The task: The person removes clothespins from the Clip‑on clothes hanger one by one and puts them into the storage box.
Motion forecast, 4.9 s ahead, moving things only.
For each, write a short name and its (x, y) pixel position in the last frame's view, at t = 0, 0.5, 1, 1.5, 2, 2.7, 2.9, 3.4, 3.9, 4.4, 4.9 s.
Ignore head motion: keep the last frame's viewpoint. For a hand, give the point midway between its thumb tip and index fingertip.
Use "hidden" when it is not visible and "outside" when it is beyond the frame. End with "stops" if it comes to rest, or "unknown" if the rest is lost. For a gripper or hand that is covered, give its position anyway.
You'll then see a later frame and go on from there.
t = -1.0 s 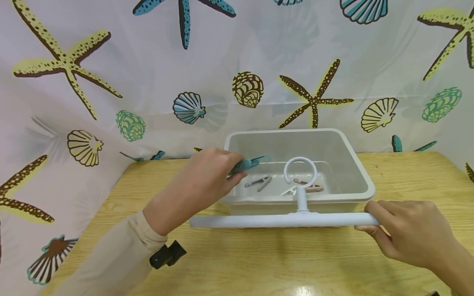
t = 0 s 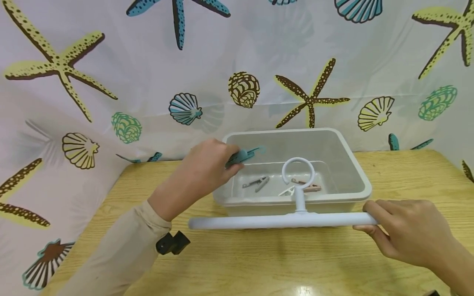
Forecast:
teal clothespin: (241, 156) (241, 151) (241, 149) (251, 162) (260, 191) stops
pale blue clothes hanger: (298, 219) (300, 218) (300, 218) (301, 216) (298, 221) (295, 230) (293, 239) (293, 254) (292, 264) (292, 272) (293, 273)
left hand: (227, 164) (226, 159) (226, 158) (226, 151) (218, 180) (212, 230) (212, 239) (209, 255) (208, 263) (209, 267) (213, 268)
right hand: (341, 216) (343, 215) (343, 216) (345, 214) (341, 217) (337, 224) (337, 230) (336, 245) (333, 255) (333, 262) (329, 263)

